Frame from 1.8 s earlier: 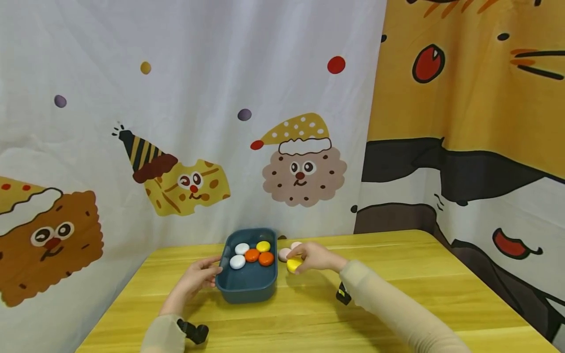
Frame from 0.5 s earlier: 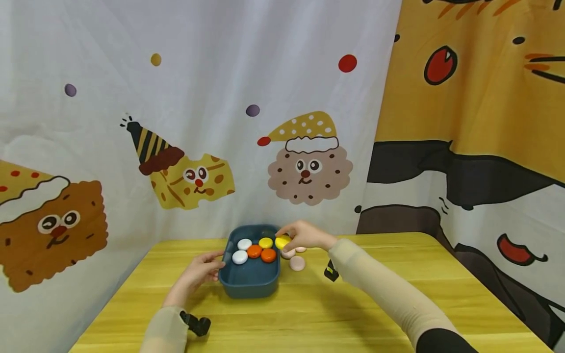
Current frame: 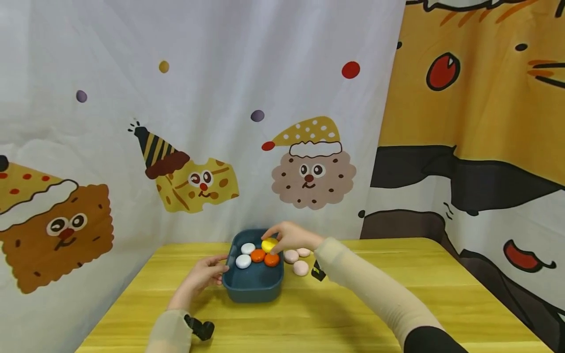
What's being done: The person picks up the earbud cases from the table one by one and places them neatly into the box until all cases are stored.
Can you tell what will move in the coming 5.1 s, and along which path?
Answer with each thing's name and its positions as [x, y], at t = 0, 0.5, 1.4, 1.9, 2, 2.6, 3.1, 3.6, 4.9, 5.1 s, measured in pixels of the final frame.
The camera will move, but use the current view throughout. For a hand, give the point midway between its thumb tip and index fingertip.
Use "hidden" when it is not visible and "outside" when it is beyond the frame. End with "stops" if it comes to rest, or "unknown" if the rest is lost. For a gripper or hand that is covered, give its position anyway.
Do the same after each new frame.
yellow earbud case: [269, 245] [257, 245] [247, 246] [243, 251] [242, 252] [241, 257] [243, 276] stops
right hand: [267, 249] [254, 249] [244, 249] [240, 253] [240, 254] [239, 259] [237, 261] [241, 247] [294, 256] [295, 260]

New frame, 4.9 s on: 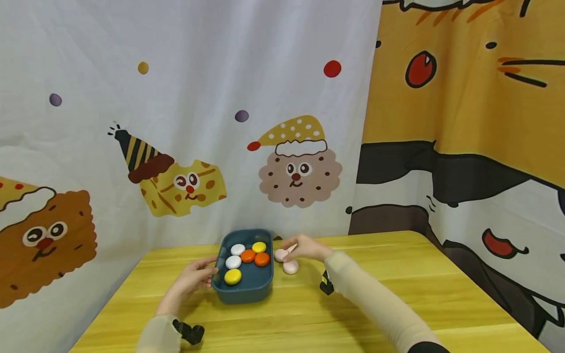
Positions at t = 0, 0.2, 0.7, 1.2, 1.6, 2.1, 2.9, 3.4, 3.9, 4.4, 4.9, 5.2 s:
pink earbud case: [290, 267] [290, 267] [290, 267] [290, 267] [290, 266] [290, 265] [291, 266] [291, 257] [290, 250] [289, 245] [288, 241] [286, 241]
right hand: [283, 255] [284, 258] [286, 265] [287, 268] [287, 269] [288, 268] [290, 270] [290, 261] [289, 254] [289, 248] [287, 244] [285, 245]

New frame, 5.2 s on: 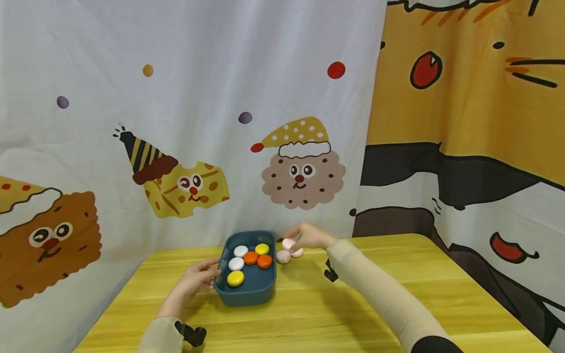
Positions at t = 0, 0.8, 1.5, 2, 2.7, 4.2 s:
pink earbud case: [289, 243] [277, 242] [267, 242] [258, 245] [253, 246] [249, 255]
right hand: [288, 247] [275, 244] [265, 244] [256, 247] [250, 248] [247, 257]

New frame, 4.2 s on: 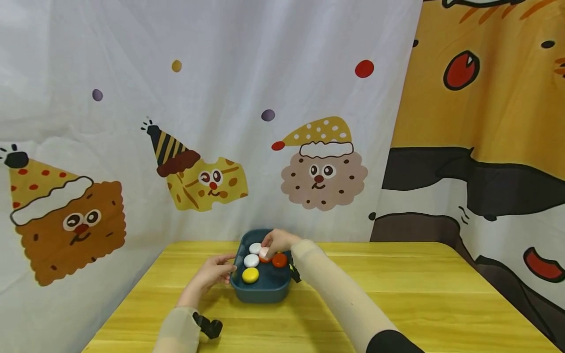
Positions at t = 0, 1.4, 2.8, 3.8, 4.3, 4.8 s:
pink earbud case: [265, 253] [265, 257] [264, 269] stops
right hand: [264, 255] [264, 261] [286, 238] [312, 247] [313, 253] [311, 256]

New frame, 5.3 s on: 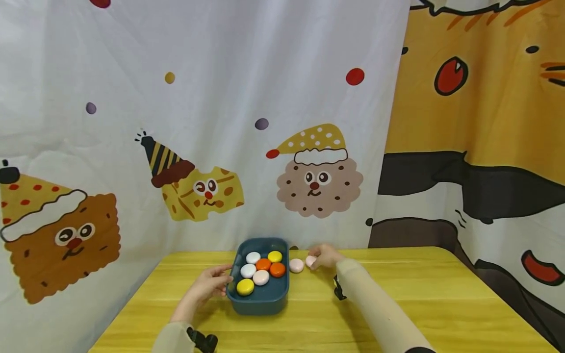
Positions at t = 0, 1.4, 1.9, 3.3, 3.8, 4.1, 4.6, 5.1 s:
pink earbud case: [312, 261] [315, 253] [316, 253] [316, 251] [311, 249] stops
right hand: [312, 264] [314, 258] [315, 257] [314, 254] [311, 251] stops

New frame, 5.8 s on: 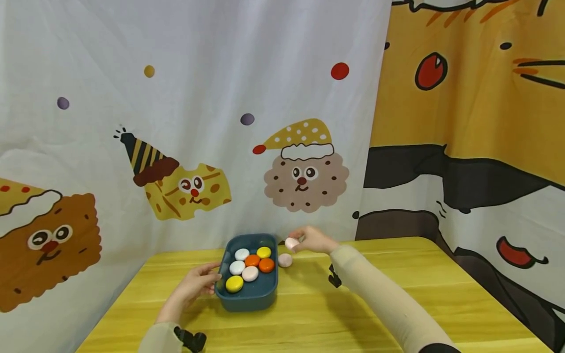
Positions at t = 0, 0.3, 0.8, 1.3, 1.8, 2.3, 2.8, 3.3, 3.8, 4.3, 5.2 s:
pink earbud case: [291, 243] [288, 241] [287, 242] [282, 244] [278, 247] [273, 251] [268, 256] [264, 259] [262, 265] [263, 272] [265, 279]
right hand: [291, 245] [288, 244] [286, 244] [281, 247] [277, 249] [270, 254] [266, 258] [262, 263] [260, 267] [262, 275] [268, 253]

